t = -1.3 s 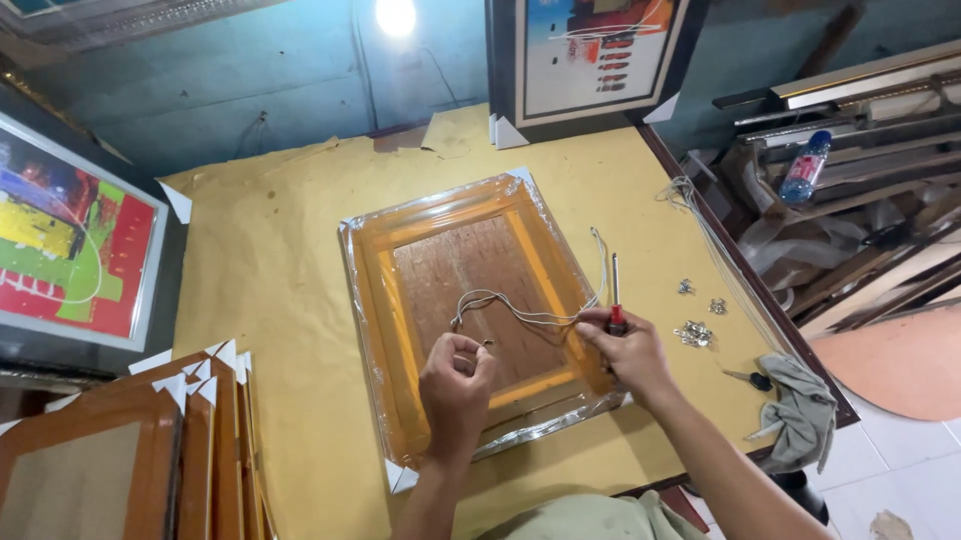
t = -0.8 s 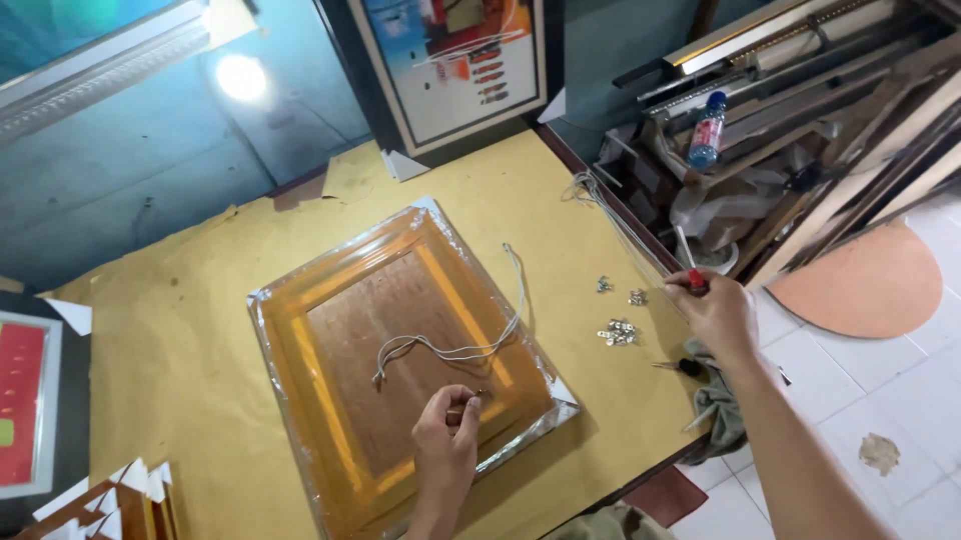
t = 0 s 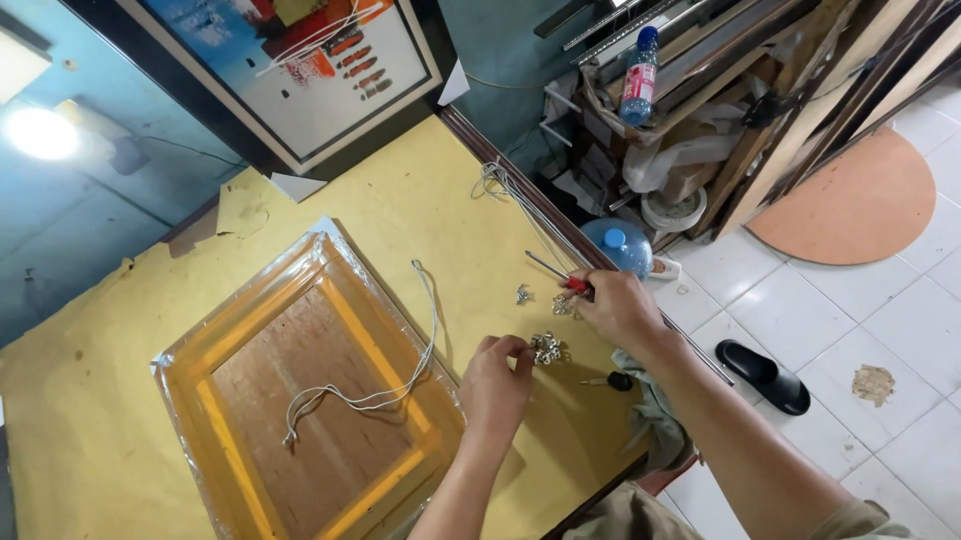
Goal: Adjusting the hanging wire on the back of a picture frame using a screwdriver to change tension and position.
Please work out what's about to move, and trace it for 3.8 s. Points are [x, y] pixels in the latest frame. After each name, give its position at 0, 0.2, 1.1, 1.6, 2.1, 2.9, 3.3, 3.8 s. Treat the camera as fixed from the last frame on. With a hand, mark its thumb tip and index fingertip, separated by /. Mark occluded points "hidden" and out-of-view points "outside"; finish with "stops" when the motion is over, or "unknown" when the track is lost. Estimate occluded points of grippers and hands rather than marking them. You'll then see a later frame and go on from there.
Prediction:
red-handled screwdriver: [569, 280] [586, 272] [451, 410] [297, 447] [735, 295] [700, 316] [493, 359] [427, 408]
white hanging cord: [387, 397] [387, 397] [397, 388] [404, 373] [523, 230] [580, 255] hidden hidden
left hand: [529, 356]/[528, 354] [535, 352]/[538, 346] [304, 450]/[272, 441] [295, 439]/[305, 437] [370, 179]/[380, 182] [439, 147]/[454, 158] [277, 422]/[268, 417] outside
right hand: [566, 306]/[566, 292] [570, 296]/[576, 285] [444, 441]/[452, 414] [275, 496]/[296, 452] [680, 314]/[686, 325] [675, 328]/[678, 316] [483, 385]/[489, 370] [416, 426]/[439, 439]

